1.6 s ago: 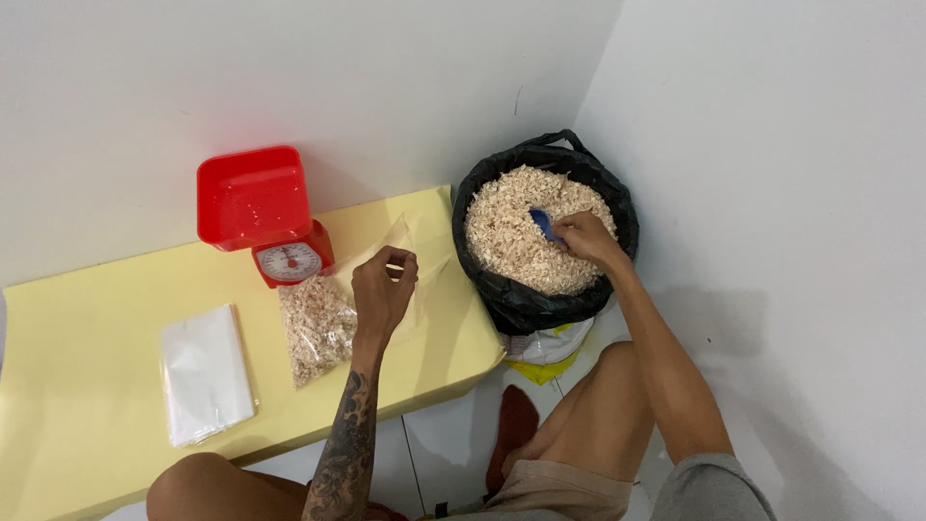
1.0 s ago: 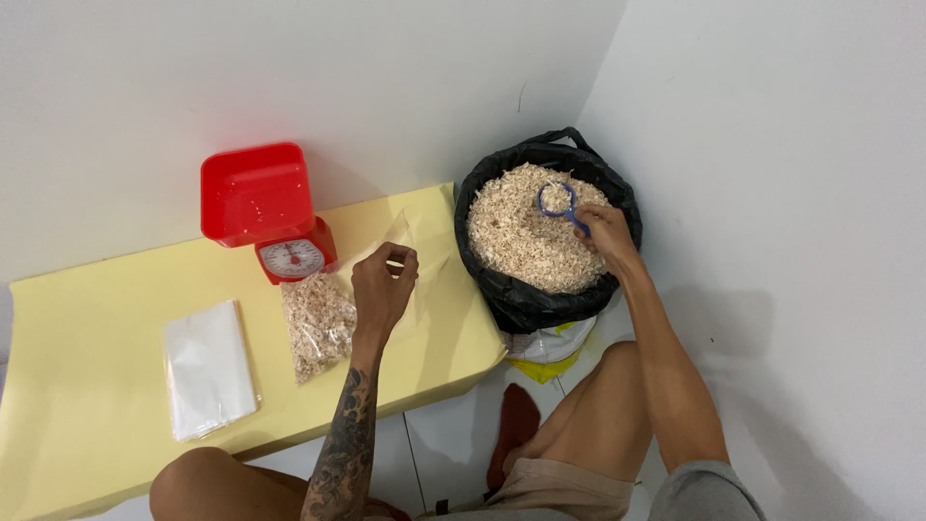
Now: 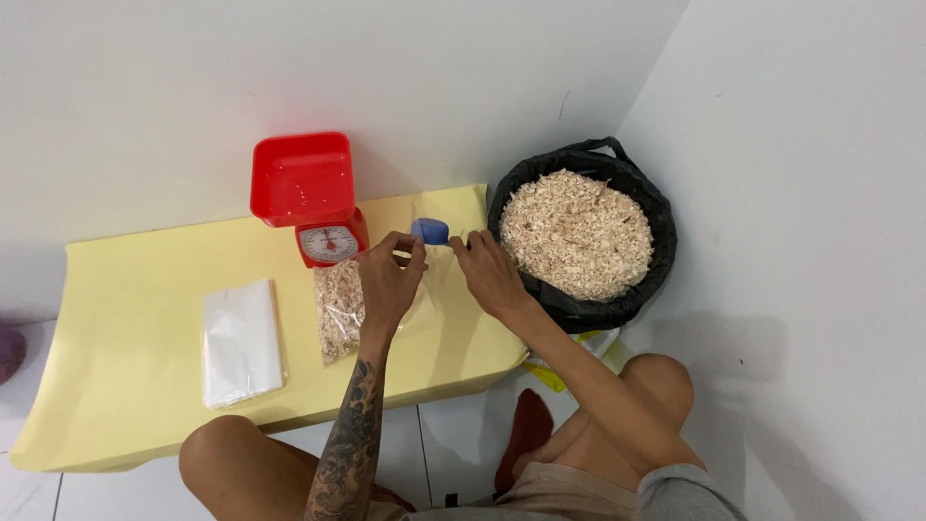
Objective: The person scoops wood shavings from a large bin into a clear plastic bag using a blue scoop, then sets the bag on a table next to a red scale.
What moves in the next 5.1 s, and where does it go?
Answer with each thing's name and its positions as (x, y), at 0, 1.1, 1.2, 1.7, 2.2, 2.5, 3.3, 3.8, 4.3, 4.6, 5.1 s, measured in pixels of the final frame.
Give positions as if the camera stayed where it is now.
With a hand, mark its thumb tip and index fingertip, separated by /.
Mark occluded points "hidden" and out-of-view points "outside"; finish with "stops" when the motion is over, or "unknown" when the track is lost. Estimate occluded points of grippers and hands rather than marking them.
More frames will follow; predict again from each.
blue plastic scoop: (431, 232) (573, 212) (575, 209) (604, 198) (582, 208) (617, 208) (592, 210) (517, 216) (430, 238) (474, 211) (608, 195)
right hand: (466, 251)/(458, 248) (589, 229)/(589, 226) (592, 225)/(589, 224) (625, 213)/(620, 209) (596, 224)/(594, 216) (629, 221)/(633, 227) (611, 220)/(603, 221) (545, 227)/(533, 228) (457, 251)/(459, 249) (501, 232)/(495, 234) (627, 205)/(624, 214)

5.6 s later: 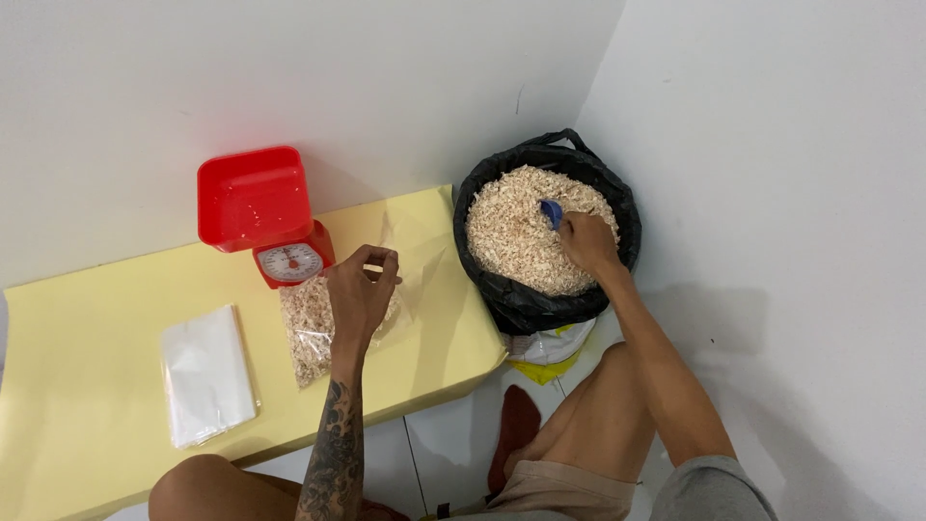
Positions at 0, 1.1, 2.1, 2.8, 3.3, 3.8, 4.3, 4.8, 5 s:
blue plastic scoop: (551, 213) (443, 233) (557, 221) (561, 234) stops
clear plastic bag with wood shavings: (317, 321) (316, 324) (314, 327) (342, 311) (364, 283) (383, 280) (389, 275) (382, 282) (385, 282)
left hand: (394, 260)/(395, 261) (393, 264)/(395, 262) (391, 263)/(392, 261) (436, 309)/(395, 277) (377, 301)/(374, 303) (345, 282)/(320, 267) (349, 283)/(350, 274) (346, 284)/(341, 271) (349, 289)/(345, 278)
right hand: (564, 227)/(562, 235) (475, 236)/(464, 241) (570, 225)/(583, 224) (397, 219)/(389, 217) (399, 196)/(389, 197) (434, 197)/(424, 197) (433, 248)/(433, 243) (426, 261)/(423, 255) (426, 267)/(422, 261)

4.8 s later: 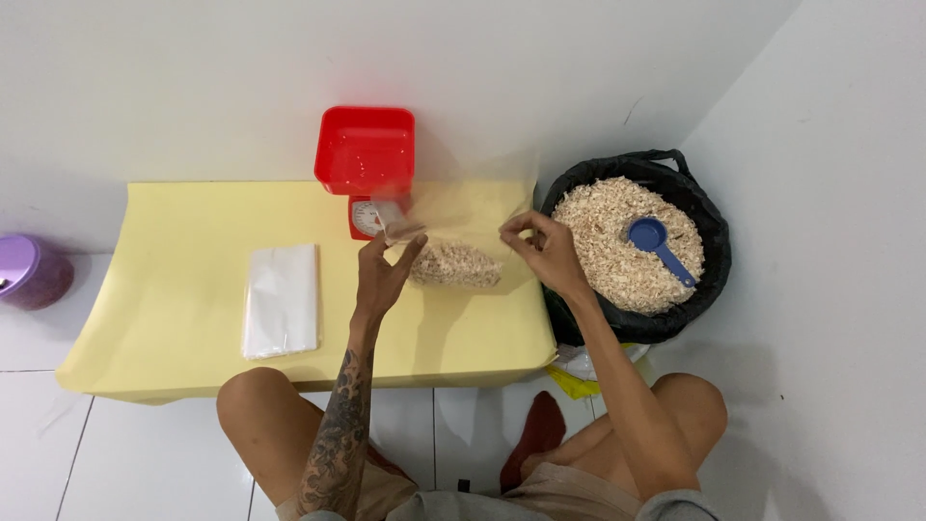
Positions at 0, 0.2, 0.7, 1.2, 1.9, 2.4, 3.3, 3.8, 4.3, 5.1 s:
clear plastic bag with wood shavings: (459, 246) (458, 248) (462, 246) (465, 241) (467, 233) (473, 215) (495, 222) (496, 224) (447, 260) (463, 239)
left hand: (425, 240)/(423, 227) (423, 246)/(421, 235) (416, 241)/(419, 228) (426, 242)/(422, 219) (424, 213)/(424, 212) (449, 150)/(448, 160) (485, 237)/(460, 248) (466, 252)/(456, 221) (413, 269)/(404, 238) (442, 238)/(458, 237)
right hand: (504, 236)/(502, 230) (501, 242)/(498, 236) (502, 234)/(505, 230) (500, 232)/(505, 224) (508, 218)/(514, 222) (504, 216)/(485, 195) (528, 182)/(514, 179) (547, 178)/(540, 194) (529, 228)/(526, 222) (526, 228)/(543, 199)

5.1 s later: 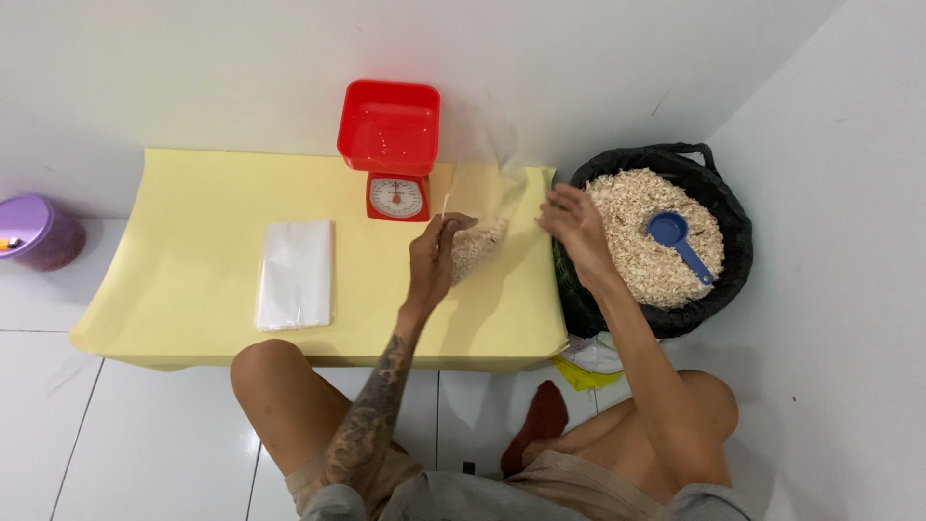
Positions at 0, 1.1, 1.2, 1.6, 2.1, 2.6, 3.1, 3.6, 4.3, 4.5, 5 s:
clear plastic bag with wood shavings: (476, 224) (478, 227) (476, 226) (475, 215) (454, 262) (506, 235) (494, 209) (418, 255) (431, 269) (439, 261) (438, 263)
left hand: (455, 222)/(471, 222) (442, 213)/(442, 212) (444, 207)/(443, 204) (440, 206)/(445, 202) (449, 215)/(450, 222) (458, 286)/(458, 236) (435, 252)/(433, 238) (358, 230)/(353, 211) (503, 205)/(471, 226) (478, 206)/(475, 227) (489, 210)/(477, 222)
right hand: (540, 217)/(558, 189) (526, 223)/(526, 211) (529, 218)/(531, 210) (533, 210)/(533, 181) (529, 219)/(521, 216) (513, 172)/(505, 175) (576, 151)/(572, 141) (504, 249)/(494, 234) (490, 237)/(484, 207) (492, 236)/(485, 218) (490, 232)/(495, 220)

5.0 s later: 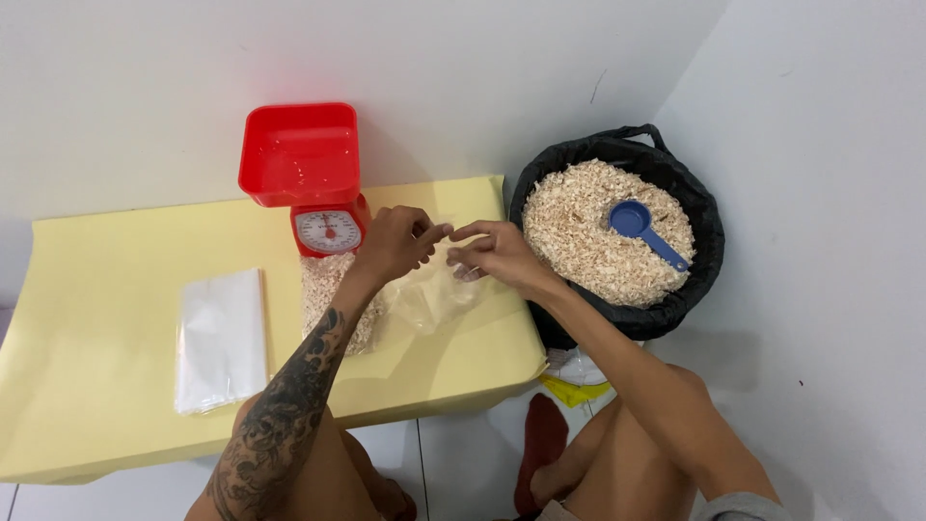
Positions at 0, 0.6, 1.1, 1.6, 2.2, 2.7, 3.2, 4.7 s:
blue plastic scoop: (638, 226) (638, 226) (638, 226) (638, 226) (638, 226) (632, 213) (604, 187) (617, 193)
left hand: (442, 230)/(431, 245) (421, 221)/(406, 233) (406, 215)/(410, 207) (422, 231)/(413, 214) (418, 242)/(426, 220) (430, 234)/(438, 211) stops
right hand: (447, 255)/(452, 240) (462, 248)/(465, 236) (468, 234)/(447, 225) (470, 230)/(468, 206) (483, 222)/(463, 187) (653, 221)/(657, 229) (627, 208)/(624, 203) (633, 217)/(629, 211)

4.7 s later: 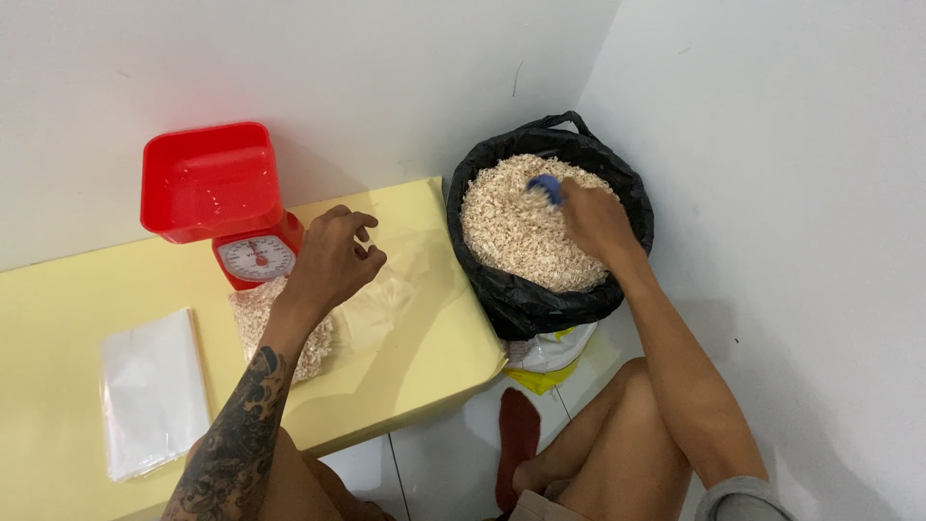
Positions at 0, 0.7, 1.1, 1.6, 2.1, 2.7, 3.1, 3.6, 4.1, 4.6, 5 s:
blue plastic scoop: (547, 188) (549, 194) (534, 213) (548, 200) (564, 211) (558, 207) (471, 212) (379, 246) (386, 222) (520, 219) (522, 214)
left hand: (367, 253)/(372, 224) (366, 255)/(369, 225) (365, 256)/(370, 226) (369, 255)/(375, 227) (372, 253)/(376, 222) (371, 252)/(375, 217) (371, 256)/(374, 216) (366, 262)/(370, 219) (358, 261)/(363, 213) stops
right hand: (566, 209)/(562, 204) (570, 209)/(565, 209) (556, 225)/(550, 221) (561, 215)/(560, 213) (580, 208)/(572, 213) (580, 209)/(575, 213) (503, 215)/(495, 216) (418, 260)/(402, 248) (432, 237)/(420, 226) (546, 229)/(542, 225) (543, 228)/(540, 220)

